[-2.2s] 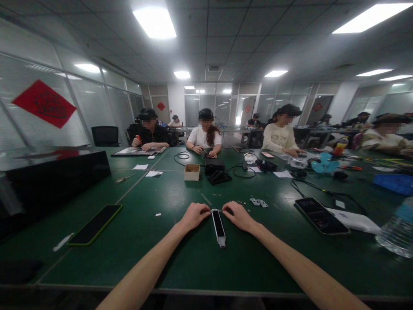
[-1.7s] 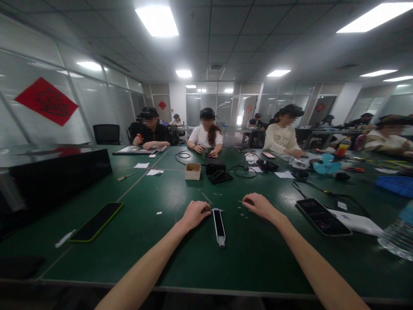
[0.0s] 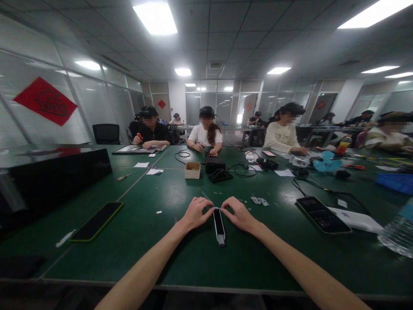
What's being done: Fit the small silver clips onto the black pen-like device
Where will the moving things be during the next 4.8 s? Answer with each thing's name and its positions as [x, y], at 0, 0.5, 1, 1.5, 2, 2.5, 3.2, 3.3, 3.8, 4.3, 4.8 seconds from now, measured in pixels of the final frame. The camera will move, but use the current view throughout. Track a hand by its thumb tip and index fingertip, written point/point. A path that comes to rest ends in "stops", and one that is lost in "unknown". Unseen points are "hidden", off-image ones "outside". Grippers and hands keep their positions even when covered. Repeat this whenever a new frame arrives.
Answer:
right hand: [223, 209]/[222, 209] [219, 211]/[220, 211] [226, 204]/[225, 205] [225, 210]/[224, 210] [224, 210]/[223, 210] [225, 210]/[223, 210] [232, 201]/[231, 201] [240, 197]/[238, 197] [240, 206]/[239, 207] [241, 206]/[239, 206] [228, 205]/[228, 207]

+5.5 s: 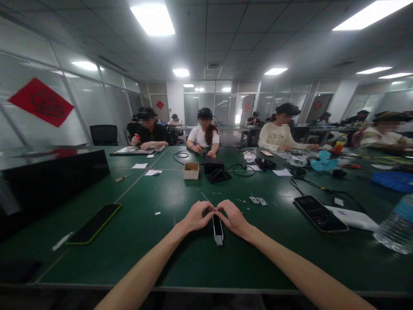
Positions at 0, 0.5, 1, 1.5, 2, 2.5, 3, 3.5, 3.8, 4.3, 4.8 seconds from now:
left hand: [214, 213]/[214, 213] [212, 211]/[214, 209] [206, 210]/[207, 209] [207, 212]/[208, 210] [207, 211]/[209, 210] [209, 212]/[210, 210] [209, 212]/[210, 210] [210, 211]/[212, 207] [215, 212]/[215, 209] stops
right hand: [217, 212]/[217, 213] [221, 205]/[222, 206] [239, 199]/[237, 197] [240, 199]/[237, 200] [237, 201]/[237, 203] [236, 200]/[237, 203] [224, 206]/[223, 208] [222, 207]/[221, 210] [219, 208]/[218, 212] [217, 210]/[217, 215] [217, 209]/[217, 215]

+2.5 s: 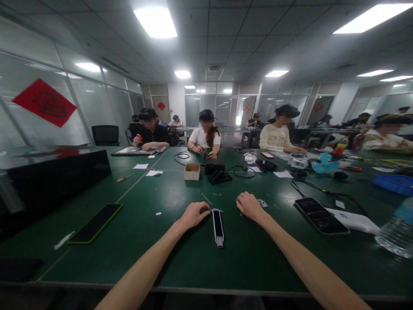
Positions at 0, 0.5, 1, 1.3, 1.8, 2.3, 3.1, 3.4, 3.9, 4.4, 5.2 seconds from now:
left hand: [209, 213]/[210, 211] [209, 213]/[210, 211] [211, 213]/[212, 208] [215, 214]/[216, 210] [218, 216]/[216, 213] [218, 215]/[217, 213] [213, 213]/[215, 212] [207, 212]/[208, 211] [208, 213]/[209, 212] stops
right hand: [237, 201]/[238, 204] [225, 207]/[224, 210] [223, 209]/[222, 211] [220, 210]/[219, 213] [218, 211]/[218, 216] [218, 210]/[217, 216] [219, 211]/[218, 214] [226, 210]/[225, 210] [224, 212]/[222, 212] [224, 212]/[222, 213] [235, 201]/[234, 201]

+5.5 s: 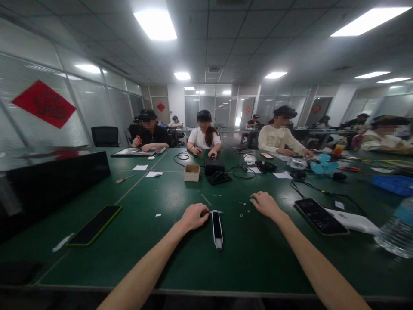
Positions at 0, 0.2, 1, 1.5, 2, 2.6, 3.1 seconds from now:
small silver metal clip: [254, 202] [254, 202] [222, 206] [214, 208] [204, 211] [206, 213] [207, 214]
left hand: [208, 215]/[209, 214] [207, 215]/[208, 215] [212, 211]/[212, 205] [212, 211]/[213, 204] [202, 209]/[204, 210] [201, 209]/[204, 210] [204, 212]/[206, 211]
right hand: [253, 201]/[252, 198] [257, 202]/[255, 201] [228, 205]/[225, 205] [220, 213]/[218, 212] [224, 214]/[222, 214] stops

